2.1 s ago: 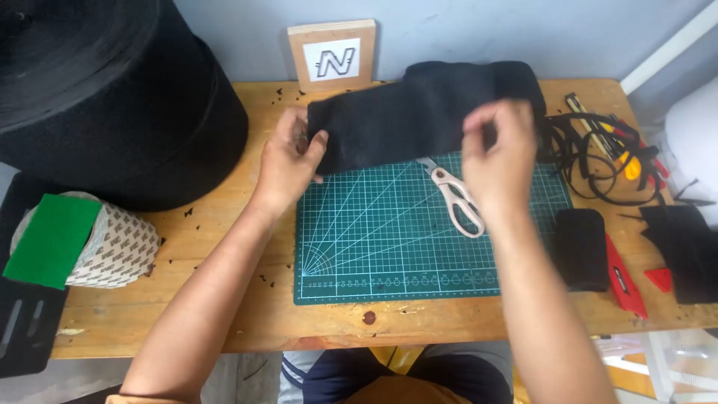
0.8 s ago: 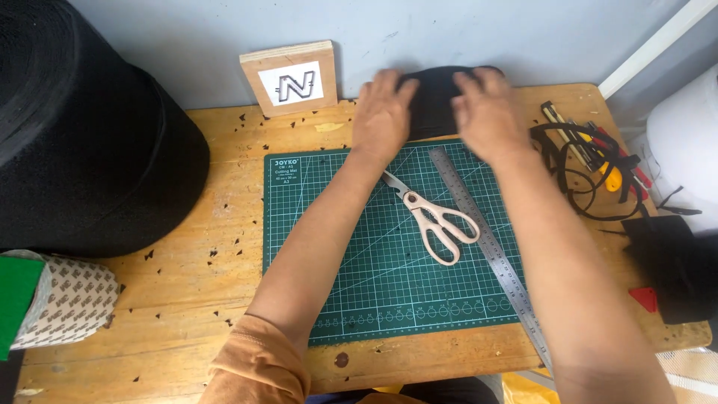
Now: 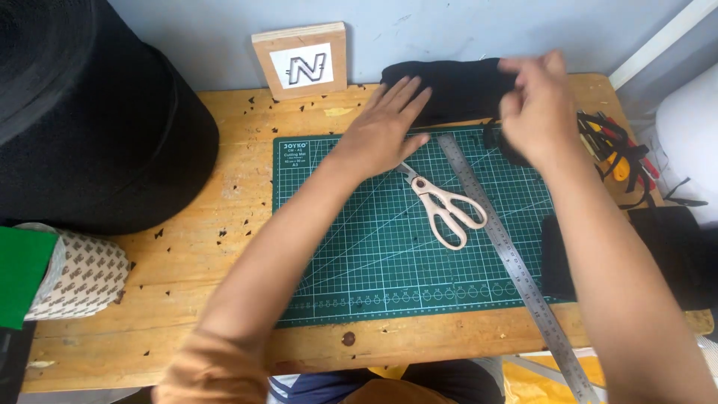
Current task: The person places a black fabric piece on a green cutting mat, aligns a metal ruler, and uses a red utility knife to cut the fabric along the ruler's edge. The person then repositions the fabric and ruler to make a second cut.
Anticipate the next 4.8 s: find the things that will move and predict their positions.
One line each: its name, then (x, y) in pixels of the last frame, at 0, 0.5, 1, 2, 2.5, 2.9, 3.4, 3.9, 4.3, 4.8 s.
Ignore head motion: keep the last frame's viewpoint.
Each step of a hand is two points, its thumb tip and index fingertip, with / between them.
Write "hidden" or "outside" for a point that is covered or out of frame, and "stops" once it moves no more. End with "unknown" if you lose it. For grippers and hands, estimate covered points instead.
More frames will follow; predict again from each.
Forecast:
black fabric strip: (556, 258) (556, 258) (556, 258) (564, 258) (570, 243) (431, 257) (382, 228) (384, 234) (395, 236) (405, 250)
pale pink scissors: (434, 199) (420, 190) (474, 167) (510, 171) stops
left hand: (427, 139)/(431, 95) (326, 253)/(334, 234) (296, 229)/(305, 218) (303, 237)/(311, 217) (307, 238)/(315, 217) (401, 273)/(397, 216) (374, 217)/(374, 196) (379, 228)/(371, 213) (367, 227)/(355, 209) (323, 234)/(316, 216)
right hand: (513, 96)/(503, 69) (413, 212)/(422, 187) (474, 186)/(469, 161) (542, 279)/(596, 228) (554, 262)/(599, 215) (415, 287)/(458, 227) (416, 249)/(404, 221) (396, 244)/(394, 227) (431, 231)/(427, 224) (460, 247)/(472, 233)

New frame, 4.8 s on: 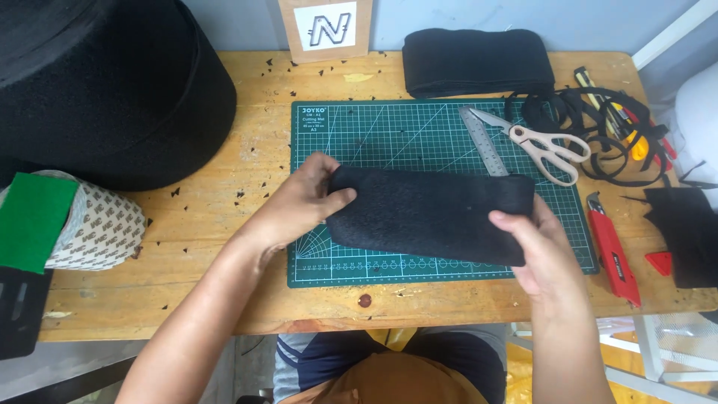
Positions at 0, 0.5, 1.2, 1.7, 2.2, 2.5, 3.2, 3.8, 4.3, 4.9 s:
black fabric strip: (430, 215) (413, 223) (420, 226) (420, 230) (414, 234) (411, 234) (411, 235) (412, 236) (402, 237) (409, 238)
left hand: (348, 196)/(340, 180) (326, 213)/(322, 204) (319, 218)/(307, 192) (356, 323)/(336, 258) (305, 299)/(309, 266) (279, 280)/(302, 250) (317, 282)/(309, 253) (385, 303)/(343, 239) (382, 297)/(343, 240) (378, 276)/(344, 240)
right hand: (486, 213)/(498, 200) (470, 220)/(522, 182) (362, 259)/(344, 237) (363, 268)/(345, 234) (359, 271)/(339, 240) (357, 271)/(334, 241) (353, 275)/(333, 243) (359, 277)/(342, 246) (446, 269)/(458, 212) (494, 273)/(499, 196)

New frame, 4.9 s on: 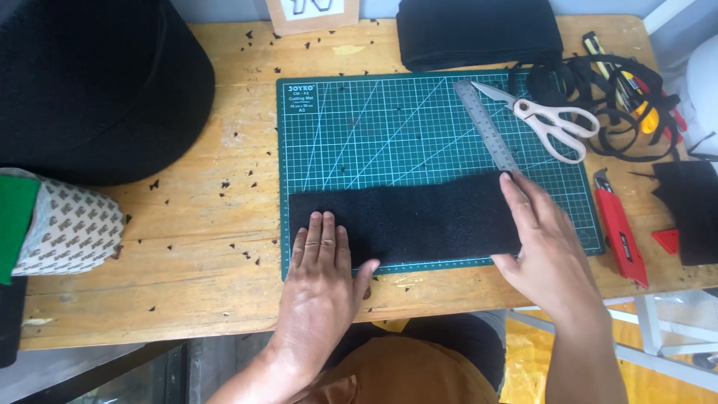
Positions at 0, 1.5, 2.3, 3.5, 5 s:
black fabric strip: (409, 223) (439, 224) (443, 222) (438, 224) (435, 225)
left hand: (378, 266)/(340, 229) (378, 262)/(340, 229) (377, 261)/(340, 228) (297, 267)/(316, 242) (299, 269)/(301, 239)
right hand: (498, 257)/(504, 176) (574, 258)/(560, 186) (380, 250)/(364, 212) (411, 251)/(396, 211) (412, 250)/(397, 211)

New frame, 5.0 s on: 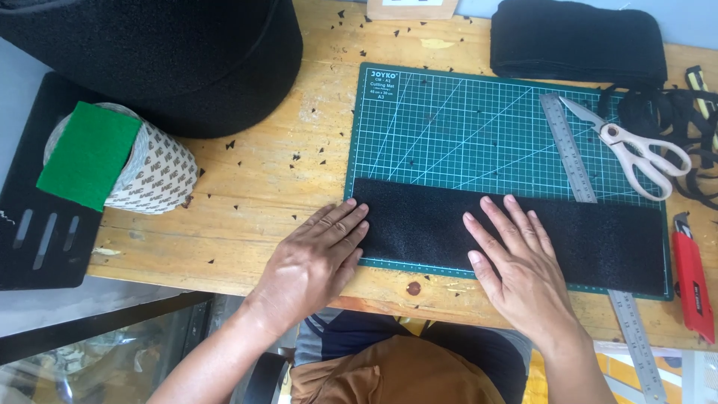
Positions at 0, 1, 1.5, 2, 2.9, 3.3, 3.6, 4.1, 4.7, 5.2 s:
left hand: (361, 253)/(368, 224) (333, 245)/(363, 227) (332, 244)/(361, 228) (367, 257)/(361, 227) (433, 252)/(386, 198) (433, 255)/(385, 199) (433, 257)/(386, 200) (423, 259)/(383, 205) (412, 261)/(382, 208) (366, 248)/(375, 213)
right hand: (474, 256)/(465, 214) (472, 257)/(464, 214) (471, 256)/(464, 216) (473, 256)/(465, 215) (489, 254)/(478, 213) (531, 255)/(523, 215) (534, 255)/(525, 216) stops

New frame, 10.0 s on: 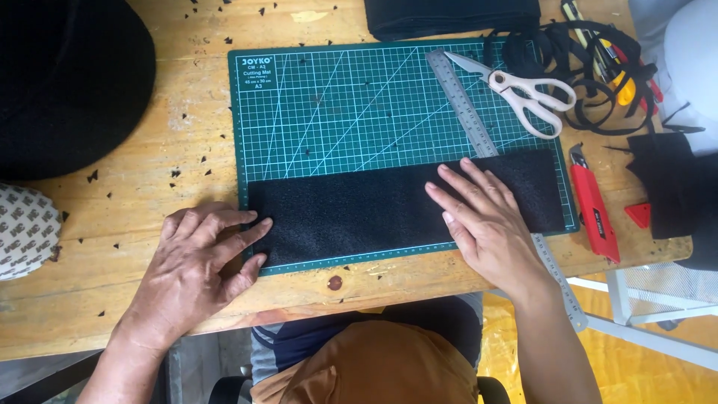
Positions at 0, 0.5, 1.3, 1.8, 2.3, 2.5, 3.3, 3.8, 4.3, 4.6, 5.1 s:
left hand: (261, 265)/(267, 224) (261, 267)/(268, 225) (259, 266)/(268, 224) (265, 259)/(271, 222) (286, 228)/(272, 212) (355, 242)/(354, 212) (427, 236)/(424, 212) (426, 232)/(419, 218) (422, 234)/(417, 222) (422, 232)/(437, 209) (423, 234)/(440, 209)
right hand: (450, 216)/(428, 185) (454, 217)/(420, 196) (458, 219)/(423, 195) (456, 217)/(421, 195) (455, 220)/(422, 195) (456, 219)/(422, 195) (456, 217)/(424, 197) (456, 216)/(430, 186) (485, 227)/(492, 185) (531, 273)/(552, 244) (543, 307)/(546, 277)

